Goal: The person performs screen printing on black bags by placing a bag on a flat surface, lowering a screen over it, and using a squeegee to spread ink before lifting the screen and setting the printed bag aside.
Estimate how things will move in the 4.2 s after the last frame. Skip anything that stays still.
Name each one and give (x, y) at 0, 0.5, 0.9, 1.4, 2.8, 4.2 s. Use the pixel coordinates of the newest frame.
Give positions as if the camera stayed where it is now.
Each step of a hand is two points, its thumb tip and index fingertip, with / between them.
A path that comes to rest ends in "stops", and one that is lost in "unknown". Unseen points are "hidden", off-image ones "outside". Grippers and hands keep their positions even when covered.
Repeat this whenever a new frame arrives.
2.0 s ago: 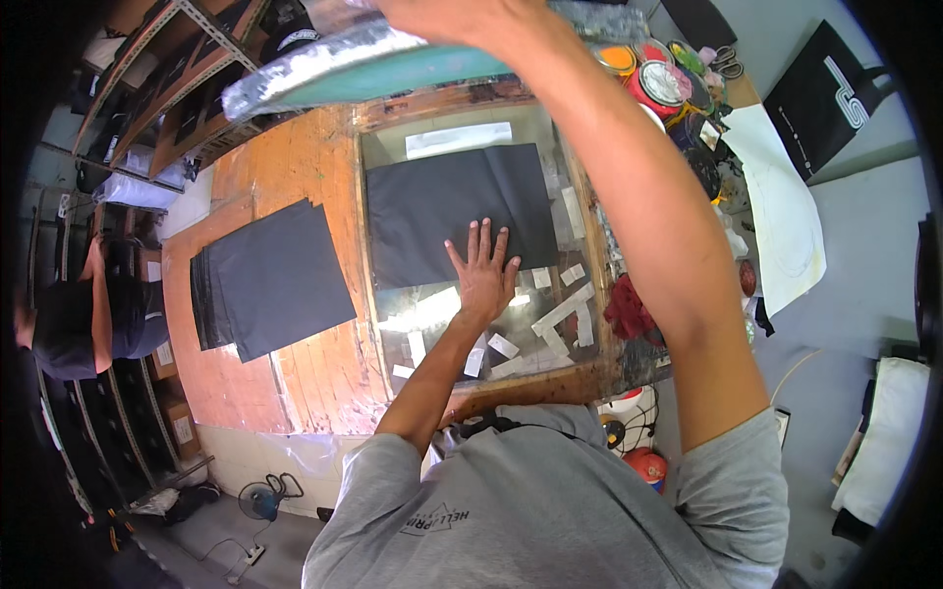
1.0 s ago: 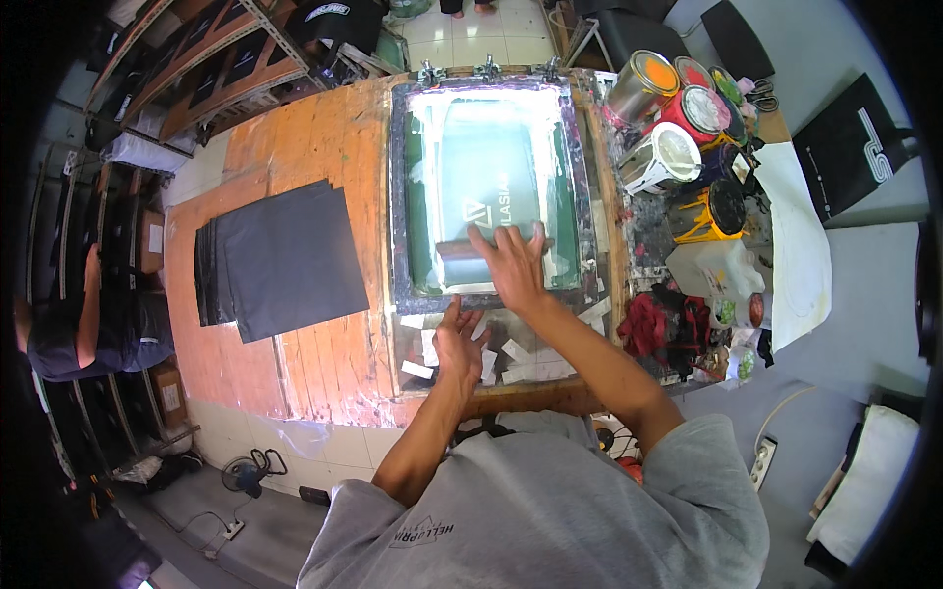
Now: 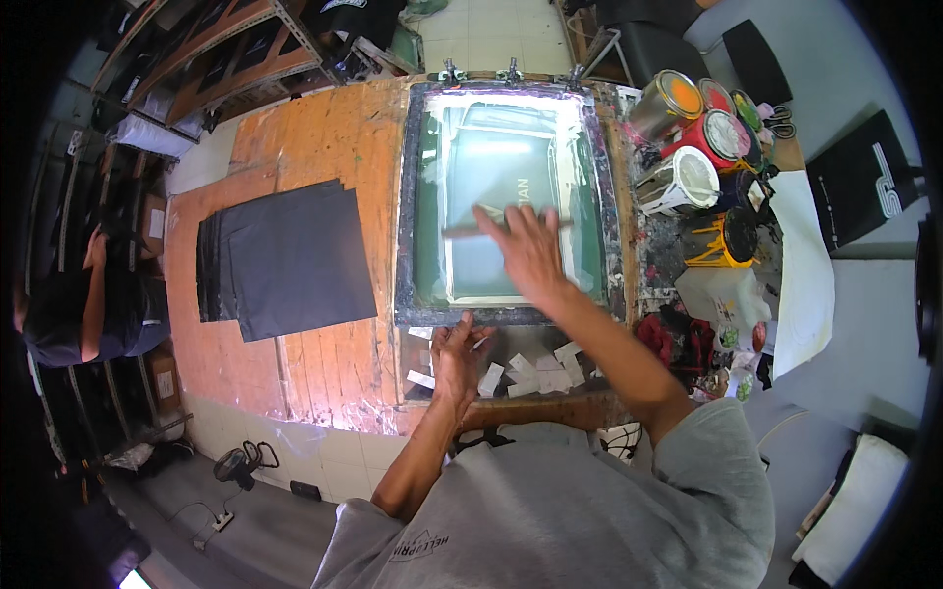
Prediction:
green screen printing frame: (505, 203) (522, 175) (504, 72) (520, 53) (497, 62) (521, 201)
wooden squeegee: (505, 227) (515, 189) (439, 12) hidden outside (513, 256)
black bag: (502, 222) (502, 222) (502, 225) (322, 199) (206, 116) (206, 116)
black bag: (299, 262) (299, 262) (299, 262) (299, 262) (519, 216) hidden
left hand: (465, 315)/(463, 318) (424, 264)/(448, 243) (422, 219)/(406, 227) (260, 258)/(254, 261) (560, 273)/(559, 239) (446, 316)/(451, 286)
right hand: (511, 236)/(476, 206) (473, 200)/(496, 142) outside/(518, 13) outside outside (499, 257)/(492, 219)

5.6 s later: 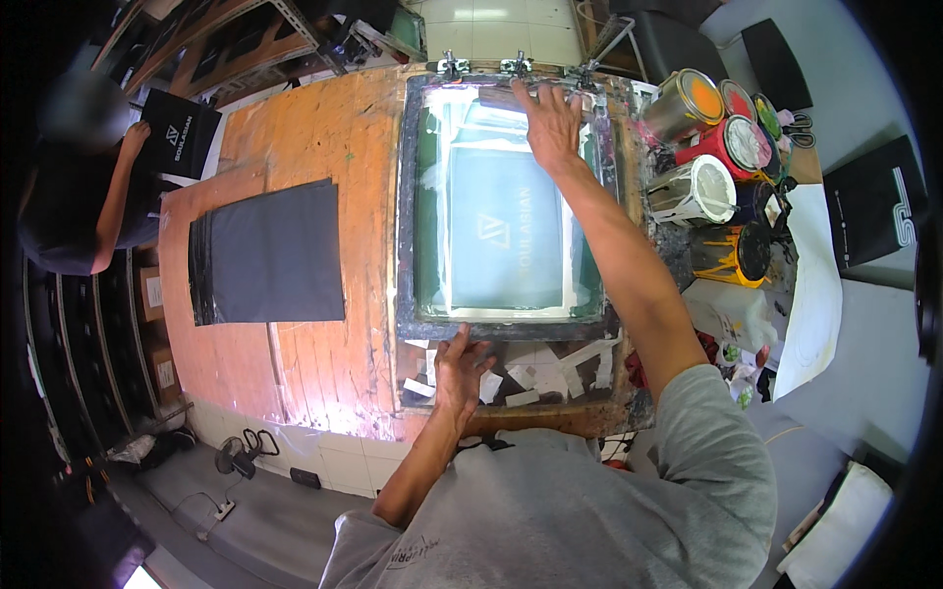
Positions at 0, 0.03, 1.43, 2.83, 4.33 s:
green screen printing frame: (507, 206) (506, 208) (523, 61) (511, 89) (513, 85)
wooden squeegee: (530, 100) (529, 104) hidden (534, 20) outside
black bag: hidden hidden (449, 226) (118, 241) (118, 241)
black bag: (273, 255) (273, 255) (273, 255) (404, 255) (510, 236)
left hand: (462, 327)/(464, 332) (463, 327)/(464, 332) (348, 214)/(340, 222) (488, 265)/(470, 231) (540, 294)/(526, 255)
right hand: (541, 111)/(512, 81) (539, 114)/(510, 84) outside outside outside

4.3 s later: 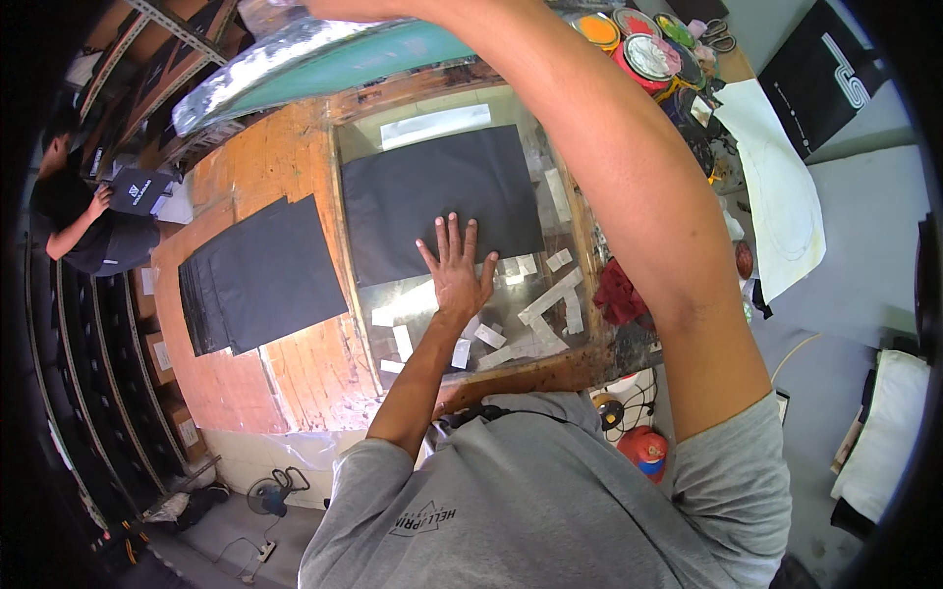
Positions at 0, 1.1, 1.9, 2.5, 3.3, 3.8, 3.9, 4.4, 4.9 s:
green screen printing frame: (361, 62) (438, 182) (435, 178) (386, 145) (359, 46) (349, 63) (350, 69) (345, 65) (351, 55)
wooden squeegee: (277, 15) (440, 188) (428, 158) (378, 154) hidden hidden hidden (267, 20) outside
black bag: (442, 203) hidden hidden (428, 245) (282, 228) (208, 273) stops
black bag: (277, 274) (277, 274) (277, 274) (277, 274) (277, 274) (260, 306) (271, 293) (420, 197) (444, 197)
left hand: (491, 254)/(468, 221) (421, 294)/(432, 303) (423, 297)/(423, 303) (332, 252)/(353, 234) (230, 276)/(219, 286) (338, 290)/(334, 292) (367, 286)/(357, 283) (500, 222)/(483, 188) (490, 250)/(470, 216)
right hand: outside (448, 189)/(412, 169) (442, 161)/(399, 145) (348, 170)/(352, 108) outside outside outside outside outside

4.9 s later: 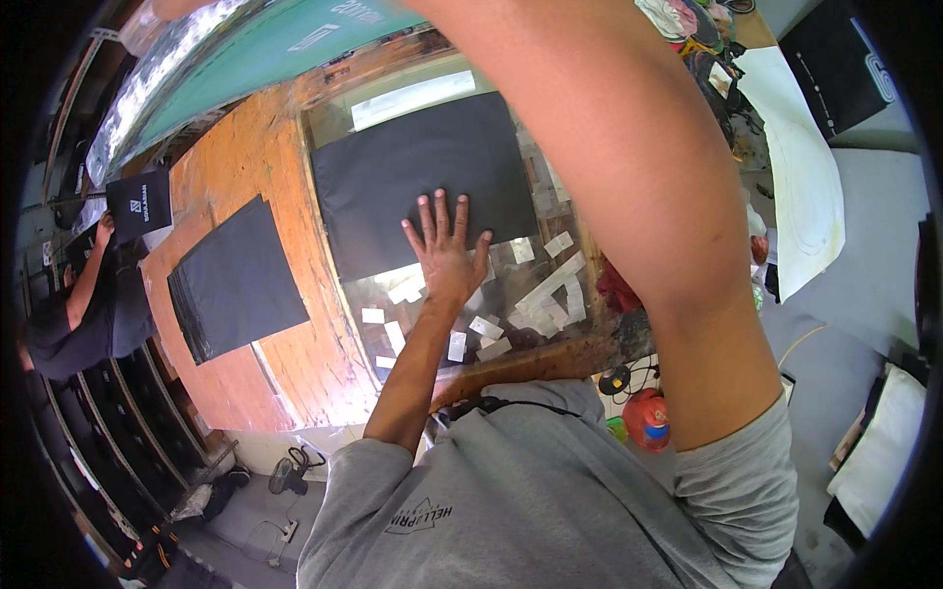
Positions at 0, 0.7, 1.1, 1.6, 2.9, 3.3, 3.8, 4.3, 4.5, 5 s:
green screen printing frame: (265, 62) (267, 74) (332, 123) (419, 167) (414, 161) (398, 165) (297, 159) (327, 33) (276, 32) (292, 52)
wooden squeegee: (147, 29) (234, 54) (280, 72) (445, 240) (400, 86) (432, 255) (244, 98) hidden hidden hidden
black bag: (424, 186) (427, 186) (418, 206) hidden hidden hidden (405, 201) (302, 207) (214, 245) (116, 168)
black bag: (243, 278) (243, 278) (243, 278) (243, 278) (243, 278) (243, 278) (243, 278) (243, 278) (243, 278) (281, 276)
left hand: (483, 232)/(458, 197) (486, 236)/(465, 199) (452, 246)/(414, 207) (403, 282)/(422, 284) (416, 299)/(419, 294) (399, 297)/(402, 292) (322, 198)/(323, 207) (249, 237)/(247, 247) (212, 296)/(197, 303) (376, 285)/(367, 279)
right hand: (157, 9)/outside outside (243, 99)/(270, 41) (455, 241)/(414, 218) (414, 95)/(375, 80) (437, 261)/(389, 232) (207, 106)/(255, 56) unknown

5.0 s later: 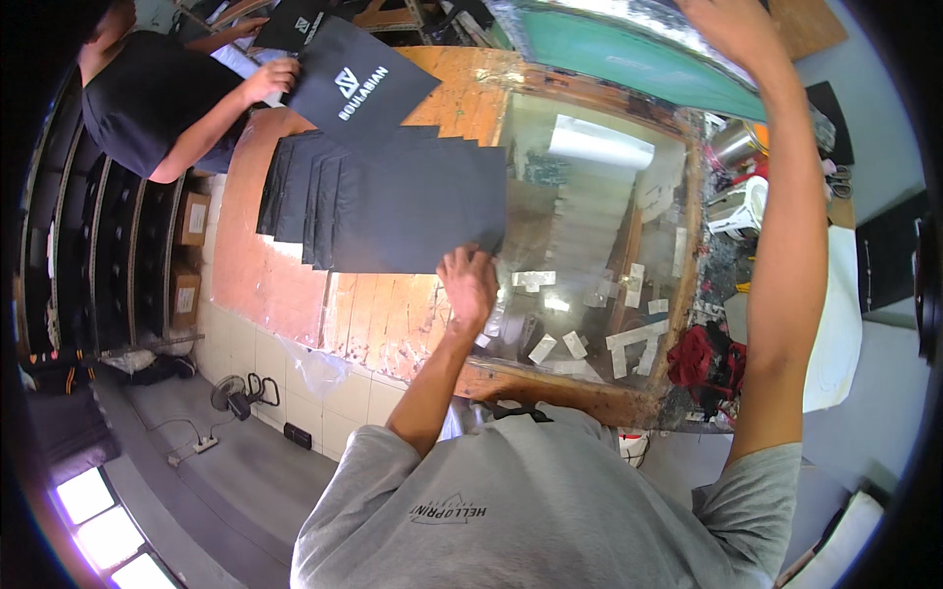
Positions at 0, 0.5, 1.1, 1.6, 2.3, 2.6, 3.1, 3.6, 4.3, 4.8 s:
green screen printing frame: (641, 62) (641, 58) (649, 49) (638, 60) (592, 190) (590, 190) (590, 188) (592, 186) (612, 177) (645, 105)
wooden squeegee: hidden hidden outside outside (584, 250) (578, 263) (597, 131) (633, 105) (609, 247) (647, 47)
black bag: (418, 203) (513, 204) (608, 201) (601, 209) hidden hidden hidden hidden hidden (584, 209)
left hand: (492, 264)/(487, 255) (564, 240)/(555, 207) (602, 267)/(599, 232) (602, 276)/(600, 243) (532, 273)/(535, 281) (532, 275)/(527, 287) (530, 285)/(531, 293) (531, 290)/(527, 298) (544, 261)/(546, 263) (494, 184)/(476, 182)
right hand: outside outside outside outside/(666, 8) (589, 254)/(576, 216) (578, 266)/(567, 233) (602, 137)/(585, 104) (632, 115)/(614, 82) (591, 258)/(594, 211) (647, 41)/(667, 56)

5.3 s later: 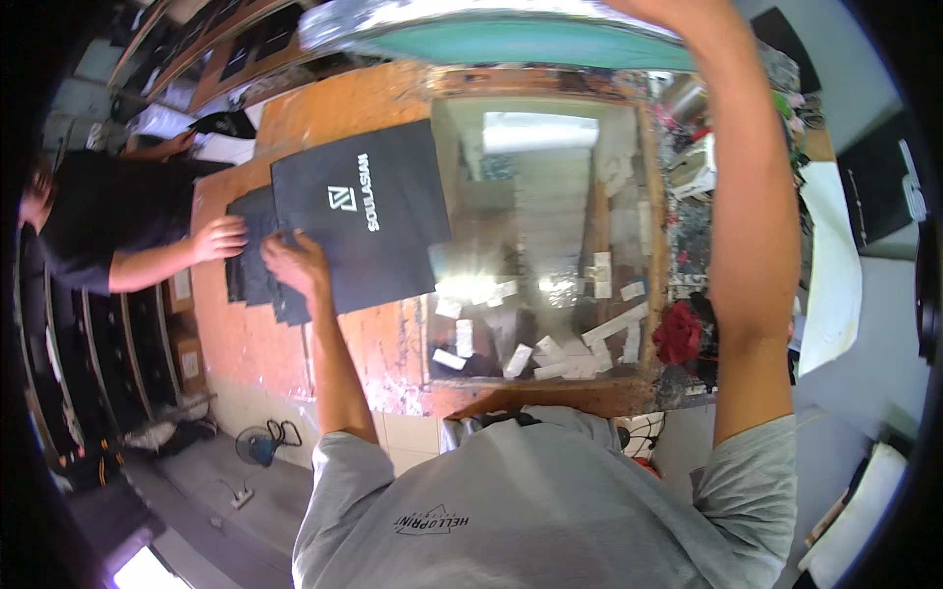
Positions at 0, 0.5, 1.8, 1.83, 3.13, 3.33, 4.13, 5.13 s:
green screen printing frame: (538, 37) (530, 46) (531, 39) (527, 37) (536, 182) (537, 179) (536, 177) (566, 40)
wooden squeegee: hidden hidden outside outside (537, 239) (538, 167) (539, 206) hidden
black bag: (361, 206) (242, 126) (242, 126) (242, 126) (242, 126) (242, 126) (242, 126) hidden
black bag: (376, 292) (350, 245) (529, 202) (529, 201) hidden hidden hidden (521, 200)
left hand: (293, 230)/(282, 234) (414, 250)/(411, 255) (571, 263)/(559, 226) (571, 262)/(559, 226) (490, 283)/(491, 295) (490, 286)/(493, 297) (500, 290)/(496, 292) (431, 193)/(416, 193)
right hand: outside outside outside outside (542, 243)/(518, 212) (544, 170)/(517, 141) (550, 211)/(512, 180) outside

